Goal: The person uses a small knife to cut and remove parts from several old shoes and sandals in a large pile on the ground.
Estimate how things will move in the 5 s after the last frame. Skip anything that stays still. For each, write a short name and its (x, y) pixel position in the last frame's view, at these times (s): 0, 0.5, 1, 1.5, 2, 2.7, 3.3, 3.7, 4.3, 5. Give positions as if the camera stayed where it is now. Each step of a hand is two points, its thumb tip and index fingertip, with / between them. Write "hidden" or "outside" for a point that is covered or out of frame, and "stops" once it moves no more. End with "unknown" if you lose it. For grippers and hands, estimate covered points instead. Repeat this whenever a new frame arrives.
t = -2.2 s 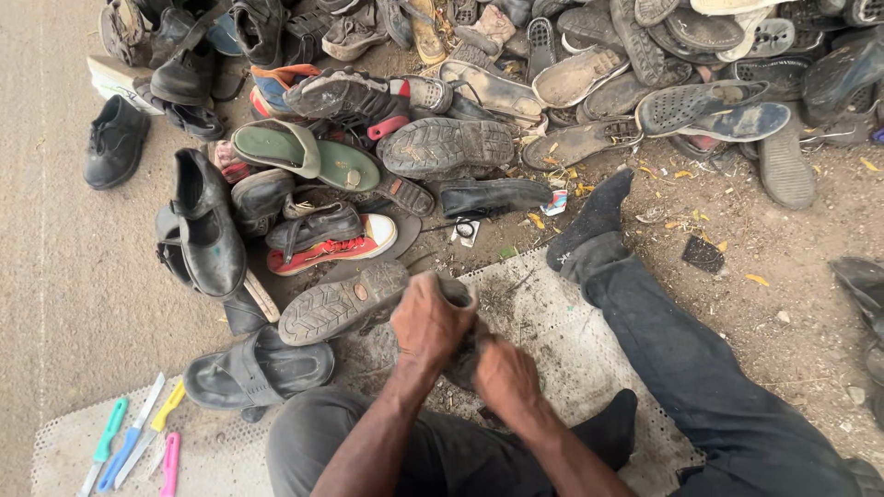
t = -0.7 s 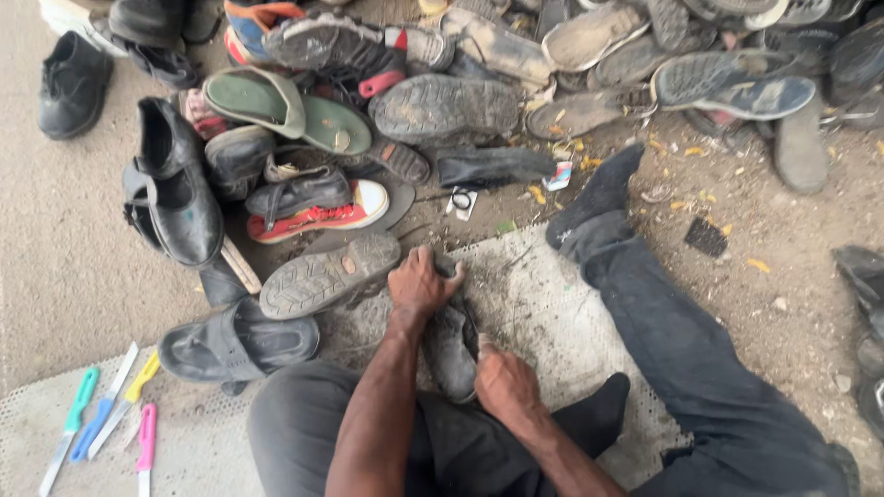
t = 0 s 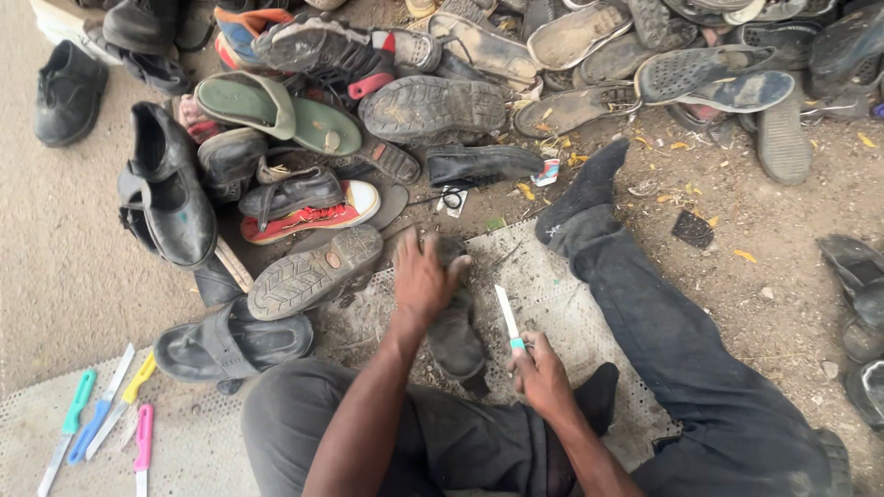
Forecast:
worn black lace-up shoe: (453, 320) (450, 307) (438, 293) (439, 292) (440, 297) (441, 294) (437, 297) (440, 296) (446, 296) (457, 307)
small knife with teal handle: (511, 329) (500, 329) (472, 319) (471, 358) (473, 355) (479, 331) (467, 306) (462, 347) (464, 351) (530, 351)
right hand: (514, 347)/(512, 339) (502, 342)/(499, 343) (478, 330)/(482, 335) (482, 372)/(487, 385) (477, 367)/(478, 374) (489, 340)/(492, 345) (475, 311)/(475, 316) (463, 348)/(469, 358) (472, 360)/(469, 373) (536, 363)/(523, 371)

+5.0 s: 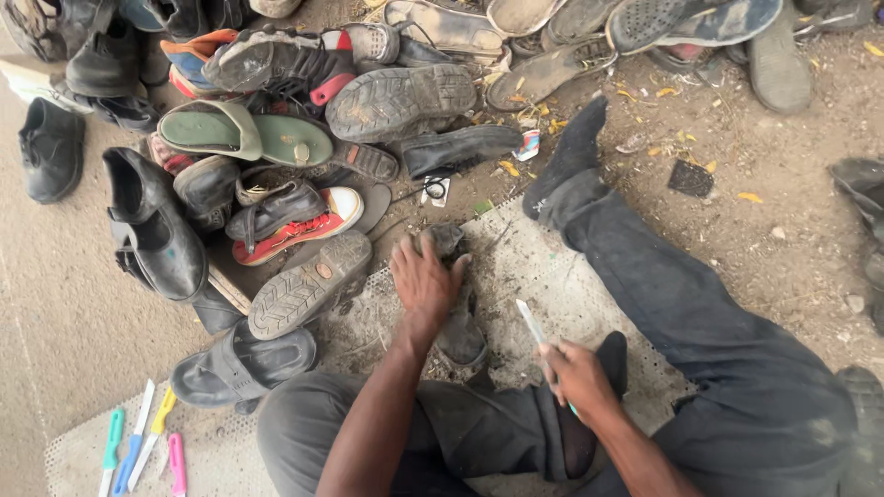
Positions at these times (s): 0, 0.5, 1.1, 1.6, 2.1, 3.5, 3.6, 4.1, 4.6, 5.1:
worn black lace-up shoe: (454, 304) (438, 273) (409, 240) (392, 245) (410, 275) (413, 241) (416, 243) (380, 272) (411, 242) (394, 246)
small knife with teal handle: (537, 335) (532, 330) (509, 326) (441, 291) (440, 310) (516, 314) (516, 316) (473, 328) (465, 323) (456, 320)
left hand: (473, 259)/(426, 234) (465, 323)/(454, 312) (431, 283)/(428, 285) (416, 292)/(416, 300) (433, 244)/(391, 206) (465, 289)/(448, 309) (454, 291)/(441, 298) (419, 301)/(413, 315) (431, 308)/(431, 308) (433, 294)/(430, 307)
right hand: (545, 347)/(534, 356) (531, 344)/(526, 350) (515, 349)/(509, 332) (451, 297)/(455, 298) (446, 313)/(445, 312) (518, 332)/(512, 323) (518, 334)/(512, 322) (478, 349)/(475, 327) (475, 340)/(474, 329) (460, 342)/(461, 331)

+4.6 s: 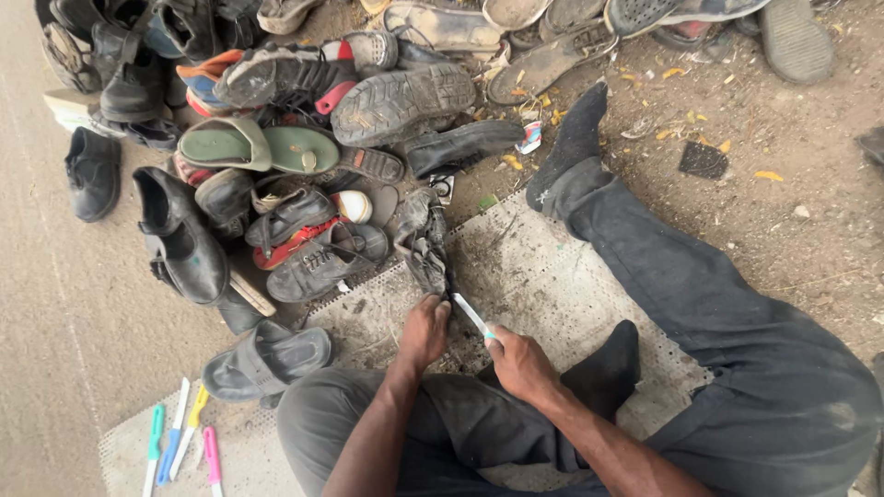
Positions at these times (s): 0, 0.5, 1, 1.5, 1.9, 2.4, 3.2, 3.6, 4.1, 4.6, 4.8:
worn black lace-up shoe: (424, 246) (408, 250) (418, 252) (412, 252) (427, 246) (470, 240) (475, 259) (467, 249) (468, 248) (472, 250) (477, 252)
small knife with teal handle: (479, 323) (470, 320) (498, 311) (497, 308) (495, 310) (522, 310) (495, 297) (477, 290) (490, 311) (496, 326) (491, 308)
left hand: (446, 309)/(446, 309) (447, 296)/(445, 308) (464, 290)/(462, 283) (447, 304)/(454, 294) (450, 305)/(440, 301) (492, 303)/(483, 294) (455, 301)/(453, 306) (468, 303)/(457, 305) (464, 300)/(462, 298) (461, 311)/(467, 306) (465, 308)/(464, 302)
right hand: (489, 340)/(488, 329) (474, 342)/(476, 331) (498, 329)/(494, 327) (500, 330)/(498, 315) (498, 332)/(494, 318) (522, 332)/(516, 318) (505, 313)/(497, 302) (488, 298)/(483, 305) (502, 326)/(493, 331) (503, 344)/(497, 344) (493, 316)/(487, 320)

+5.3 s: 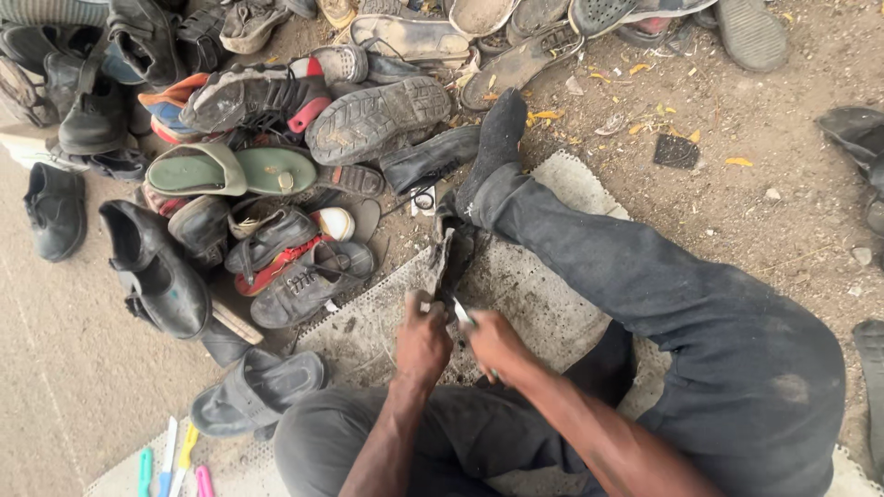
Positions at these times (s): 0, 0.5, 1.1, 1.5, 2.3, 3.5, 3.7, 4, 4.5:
worn black lace-up shoe: (450, 260) (455, 258) (448, 260) (450, 265) (442, 267) (446, 256) (454, 260) (455, 259) (448, 297)
small knife with teal handle: (464, 318) (466, 330) (463, 338) (462, 355) (492, 324) (469, 324) (458, 397) (497, 373) (526, 327)
left hand: (439, 318)/(445, 314) (437, 315)/(441, 306) (438, 314)/(441, 305) (423, 302)/(425, 302) (427, 319)/(448, 299) (457, 311)/(459, 310) (459, 300)/(462, 296) (464, 305)/(458, 295) (522, 350)/(523, 338)
right hand: (460, 321)/(455, 332) (460, 321)/(455, 331) (462, 349)/(455, 359) (456, 369)/(459, 365) (494, 346)/(499, 325) (476, 332)/(478, 320) (469, 393)/(475, 380) (505, 399)/(503, 390) (524, 347)/(524, 342)

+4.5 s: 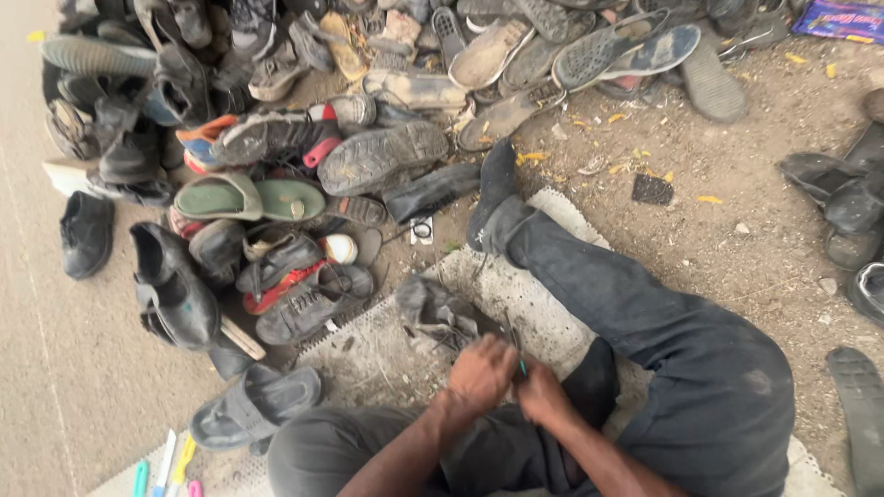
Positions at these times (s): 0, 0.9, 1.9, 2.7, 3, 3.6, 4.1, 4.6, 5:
worn black lace-up shoe: (442, 315) (420, 319) (419, 315) (429, 315) (435, 306) (426, 291) (409, 288) (409, 275) (414, 273)
small knife with teal handle: (515, 348) (489, 297) (493, 339) (486, 333) (474, 323) (454, 336) (449, 344) (449, 323) (439, 313)
left hand: (511, 367)/(512, 356) (481, 312)/(470, 307) (473, 293)/(469, 298) (465, 276)/(446, 275) (449, 298)/(440, 291) (416, 277)/(416, 281) (395, 278)/(394, 281) (427, 315)/(421, 324) (423, 308)/(418, 313)
right hand: (514, 366)/(514, 362) (507, 311)/(507, 305) (492, 348)/(495, 349) (486, 332)/(484, 330) (477, 326)/(477, 323) (456, 343)/(458, 349) (454, 355)/(457, 360) (455, 334)/(459, 328) (443, 325)/(445, 327)

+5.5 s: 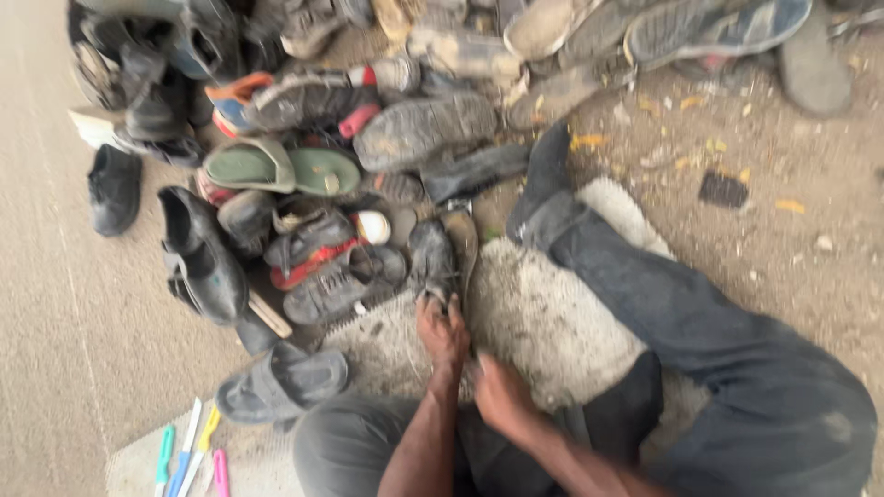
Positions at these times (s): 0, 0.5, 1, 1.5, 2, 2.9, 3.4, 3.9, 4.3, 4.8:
small knife with teal handle: (478, 359) (484, 333) (487, 344) (486, 351) (483, 346) (483, 335) (495, 341) (504, 330) (521, 321) (522, 317)
left hand: (451, 291)/(437, 292) (479, 303)/(471, 309) (479, 282)/(465, 286) (473, 282)/(455, 294) (467, 270)/(457, 283) (444, 261)/(450, 278) (456, 262)/(441, 259) (467, 303)/(477, 287) (494, 298)/(494, 278) (491, 297)/(495, 296)
right hand: (478, 364)/(479, 350) (491, 336)/(495, 344) (491, 353)/(494, 353) (481, 355)/(488, 351) (480, 351)/(486, 345) (485, 335)/(485, 333) (498, 358)/(499, 355) (512, 350)/(520, 342) (528, 341)/(535, 331) (525, 332)/(531, 332)

